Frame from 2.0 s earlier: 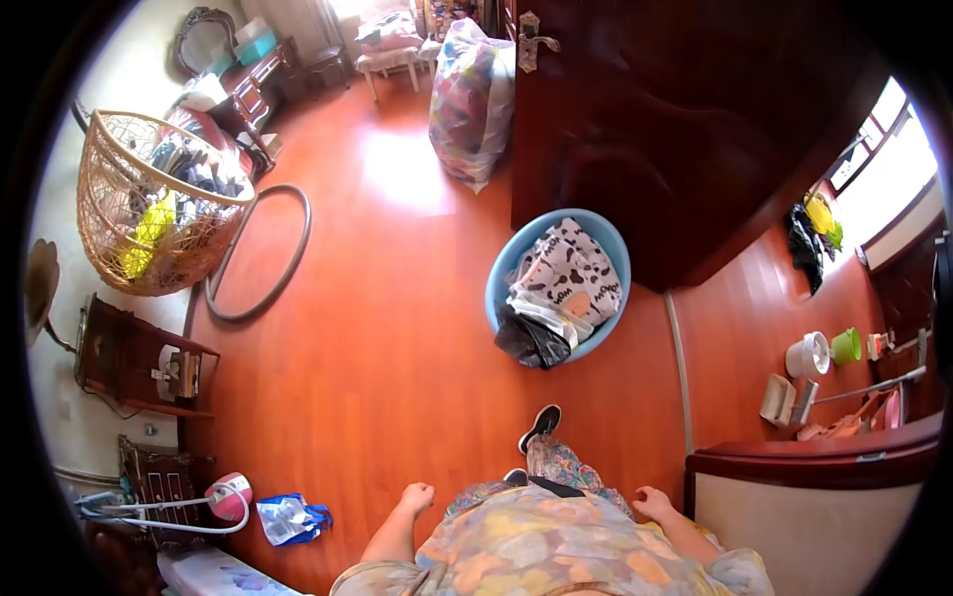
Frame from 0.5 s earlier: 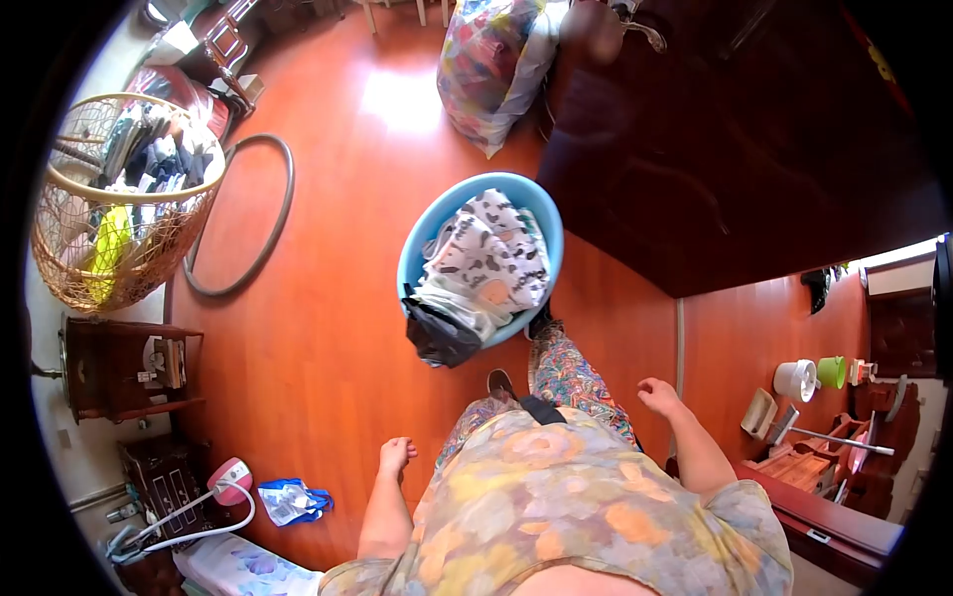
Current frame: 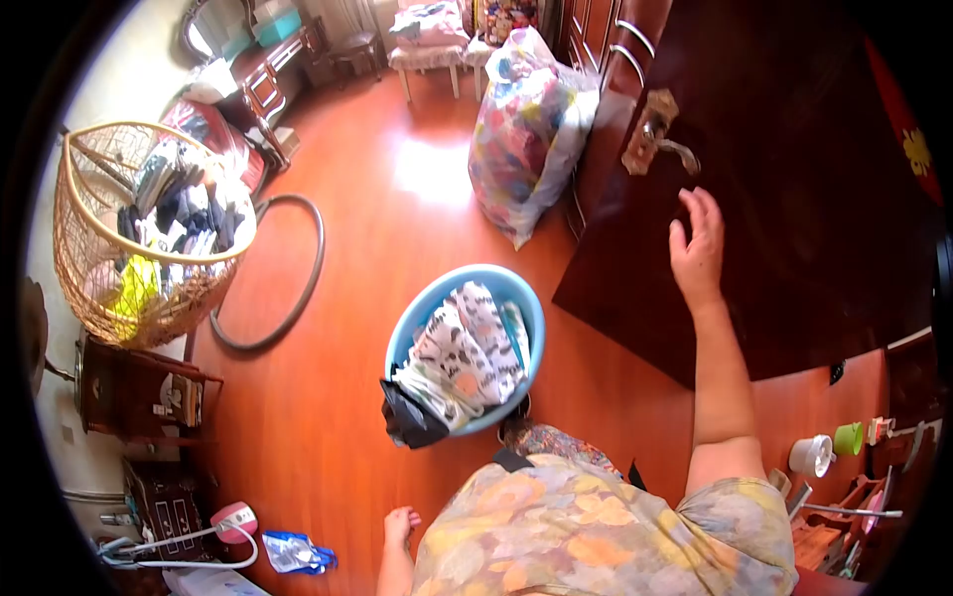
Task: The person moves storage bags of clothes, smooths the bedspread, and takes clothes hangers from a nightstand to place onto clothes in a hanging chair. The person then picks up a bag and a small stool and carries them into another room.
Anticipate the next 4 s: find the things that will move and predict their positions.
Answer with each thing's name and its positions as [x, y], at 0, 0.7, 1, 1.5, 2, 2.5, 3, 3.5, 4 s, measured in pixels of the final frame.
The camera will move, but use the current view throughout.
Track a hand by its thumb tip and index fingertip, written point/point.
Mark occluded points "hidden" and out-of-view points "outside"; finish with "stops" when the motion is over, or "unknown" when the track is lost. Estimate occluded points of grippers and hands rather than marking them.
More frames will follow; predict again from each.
dark red wooden door: [759, 209] [746, 194] [748, 200] [769, 261] [766, 300] [765, 296] [760, 283] [767, 287] [805, 259]
left hand: [406, 508]/[413, 508] [397, 422]/[404, 425] [387, 407]/[393, 410] [333, 354]/[338, 360] [352, 319]/[356, 325] [373, 312]/[376, 317] [367, 321]/[370, 326] [356, 336]/[357, 340] [336, 350]/[339, 354]
right hand: [682, 223]/[687, 196] [650, 135]/[656, 115] [645, 136]/[649, 117] [644, 158]/[650, 155] [646, 222]/[651, 212] [646, 242]/[650, 230] [650, 234]/[655, 222] [646, 237]/[650, 226] [618, 219]/[626, 216]

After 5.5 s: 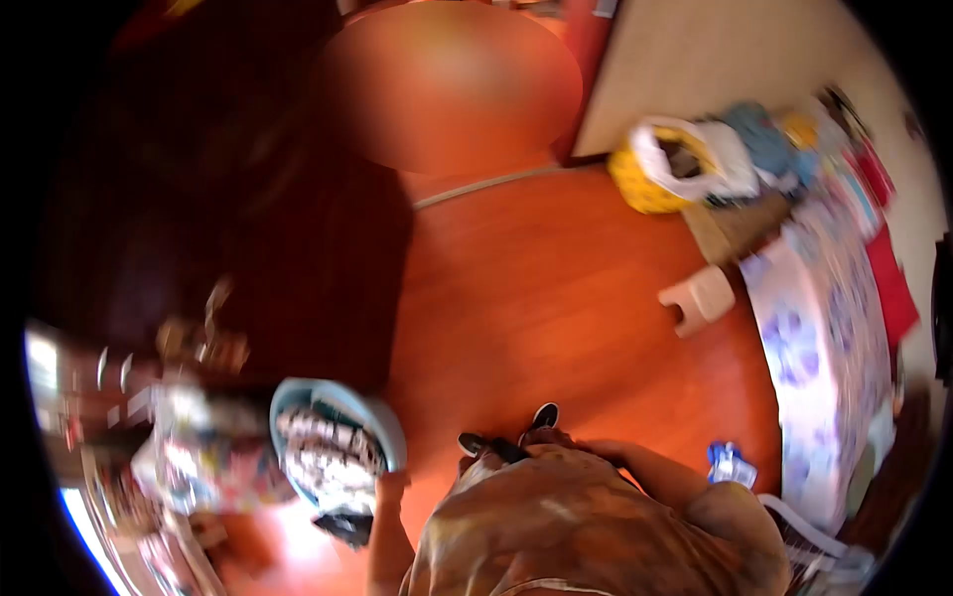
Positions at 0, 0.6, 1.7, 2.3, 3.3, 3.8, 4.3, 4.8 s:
left hand: [406, 481]/[403, 482] [438, 433]/[442, 433] [397, 507]/[403, 506] [395, 528]/[402, 526] [444, 582]/[448, 578] outside outside outside
right hand: [582, 440]/[577, 448] [626, 429]/[627, 428] [538, 378]/[536, 377] [511, 392]/[509, 390] [464, 416]/[463, 413] [402, 505]/[402, 499] [343, 566]/[344, 560] [294, 557]/[299, 553]

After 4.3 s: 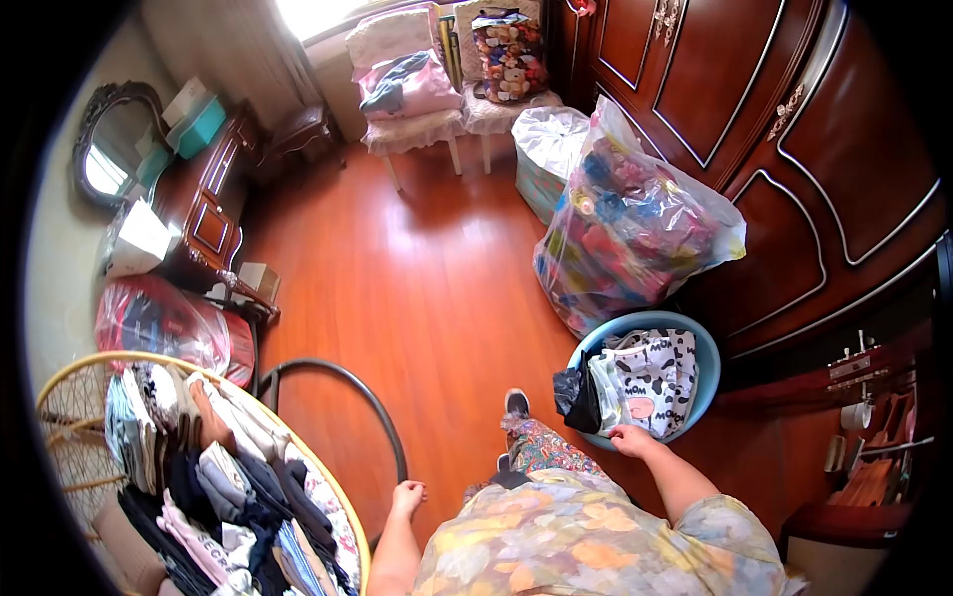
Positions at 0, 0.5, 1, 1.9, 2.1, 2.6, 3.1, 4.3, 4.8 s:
clear floral plastic bag of clothes: [630, 226] [630, 226] [635, 215] [621, 202] [620, 194] [623, 199] [625, 206] [621, 230] [630, 230]
teal storage bag with white drawstring top: [548, 153] [548, 153] [548, 153] [548, 153] [570, 149] [571, 146] [548, 150] [436, 200] [439, 180]
left hand: [420, 486]/[424, 485] [399, 360]/[401, 365] [452, 187]/[453, 190] [525, 117]/[518, 116] [534, 114]/[529, 114] [539, 108]/[535, 116] [500, 118]/[497, 126] [362, 193]/[364, 196] [404, 148]/[403, 149]
right hand: [613, 440]/[611, 436] [578, 343]/[581, 350] [584, 146]/[593, 131] [604, 130]/[610, 132] [605, 128]/[609, 134] [603, 133]/[610, 138] [600, 130]/[601, 133] [584, 132]/[587, 136] [579, 118]/[583, 121]

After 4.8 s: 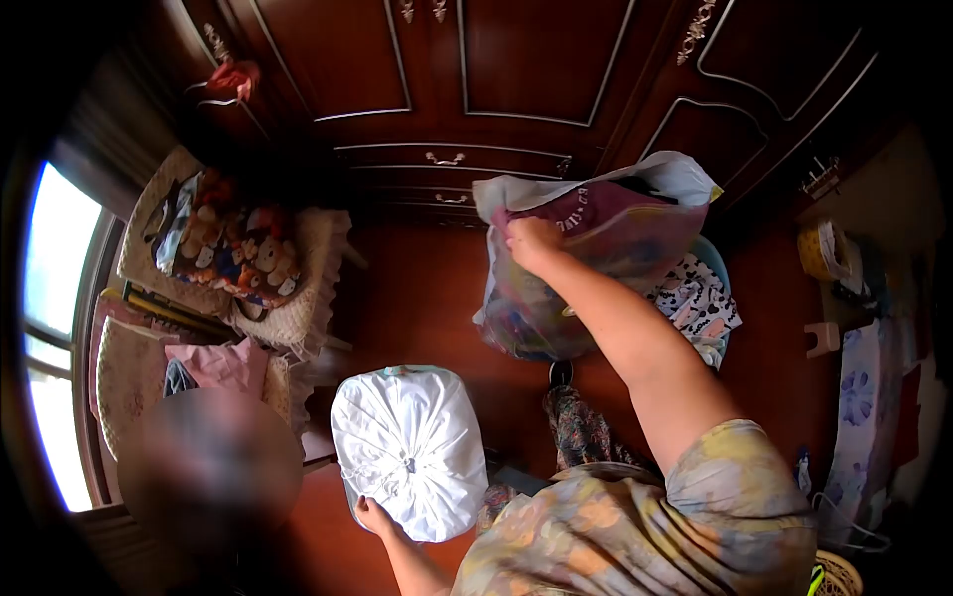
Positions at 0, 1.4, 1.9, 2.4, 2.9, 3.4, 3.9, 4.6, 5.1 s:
clear floral plastic bag of clothes: [588, 253] [583, 239] [567, 263] [501, 262] [393, 250] [353, 251] [360, 255] [367, 250] [354, 235]
left hand: [368, 499]/[362, 496] [479, 169]/[461, 163] [432, 242]/[447, 243] [362, 302]/[376, 301] [279, 327]/[287, 319] [255, 345]/[264, 341] [269, 341]/[280, 344] [330, 328]/[348, 318] [348, 301]/[367, 313]
right hand: [509, 243]/[516, 241] [694, 175]/[683, 182] [679, 203]/[668, 210] [601, 154]/[595, 163] [453, 118]/[450, 126] [358, 108]/[359, 115] [375, 106]/[376, 113] [394, 142]/[419, 155] [368, 145]/[352, 132]

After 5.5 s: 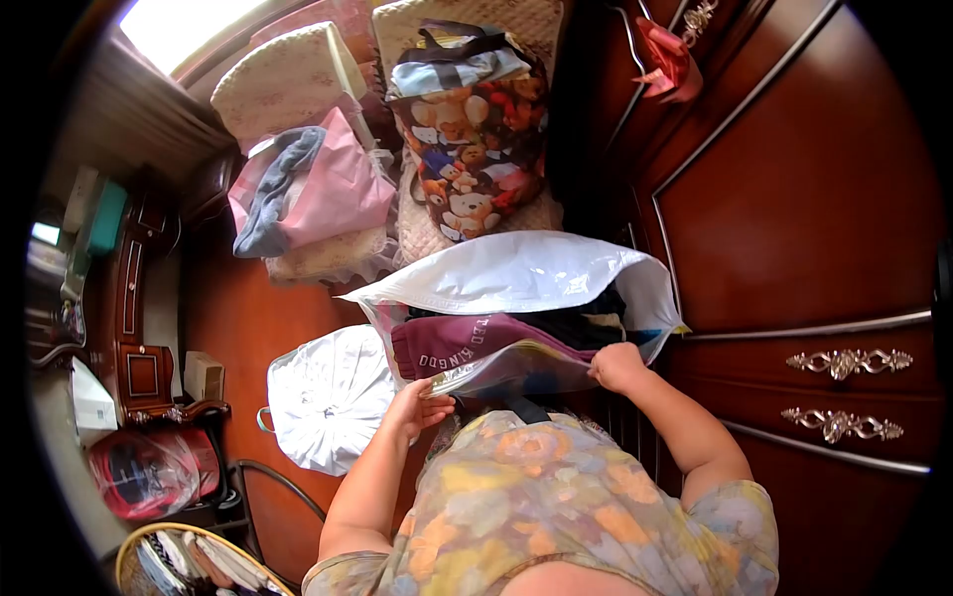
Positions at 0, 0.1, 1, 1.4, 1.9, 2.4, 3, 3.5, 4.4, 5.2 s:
clear floral plastic bag of clothes: [518, 317] [518, 314] [533, 296] [539, 285] [534, 279] [522, 288] [480, 233] stops
left hand: [424, 377]/[444, 394] [421, 375]/[440, 385] [431, 317]/[446, 321] [467, 293]/[477, 298] [436, 408]/[444, 407] [367, 464]/[374, 465] [342, 461]/[348, 460] [356, 481]/[358, 486] [278, 467]/[271, 457] [279, 417]/[282, 419]
right hand: [591, 379]/[601, 375] [600, 380]/[607, 378] [622, 310]/[628, 307] [531, 347]/[522, 309] [521, 311]/[520, 263] [517, 326]/[517, 276] [513, 366]/[516, 365] [504, 481]/[506, 475] [444, 505]/[447, 497] [394, 402]/[405, 396]

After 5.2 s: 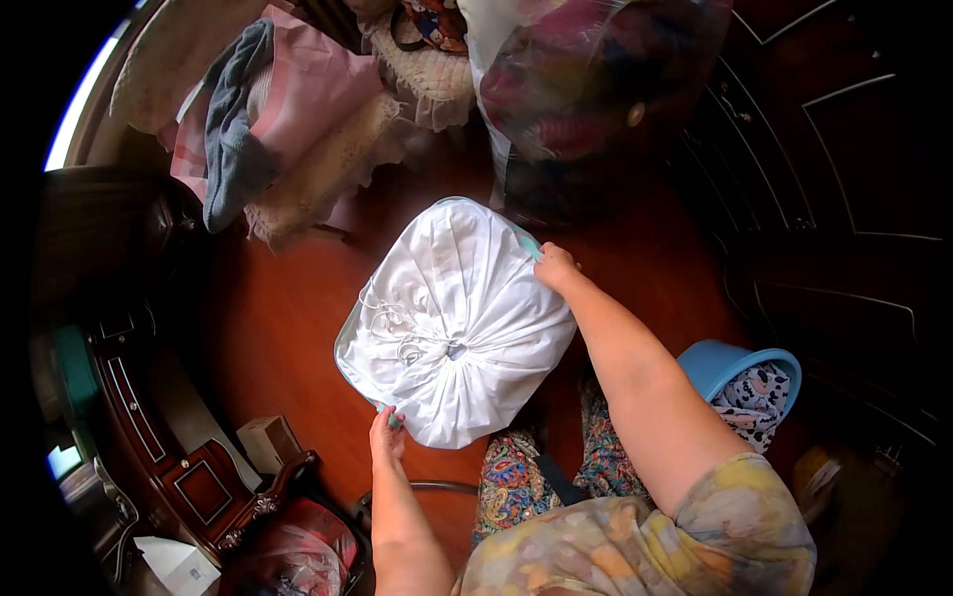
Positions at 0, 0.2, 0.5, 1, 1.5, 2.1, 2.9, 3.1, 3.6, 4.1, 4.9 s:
teal storage bag with white drawstring top: [456, 323] [457, 323] [457, 317] [540, 304] [643, 282] [682, 220] [674, 214] stops
left hand: [386, 409]/[391, 409] [377, 409]/[383, 414] [351, 382]/[358, 388] [391, 249]/[395, 258] [579, 170]/[574, 177] [628, 121]/[622, 129] [635, 105]/[635, 109] [638, 103]/[636, 107] [593, 169]/[589, 166] [678, 227]/[670, 231] [733, 474]/[726, 471]
right hand: [538, 266]/[545, 253] [549, 271]/[553, 257] [573, 301]/[579, 293] [655, 351]/[659, 350] [732, 380]/[730, 383] [755, 302]/[753, 306] [747, 289]/[743, 293] [734, 280]/[734, 288] [697, 404]/[693, 404] [657, 491]/[652, 487] outside

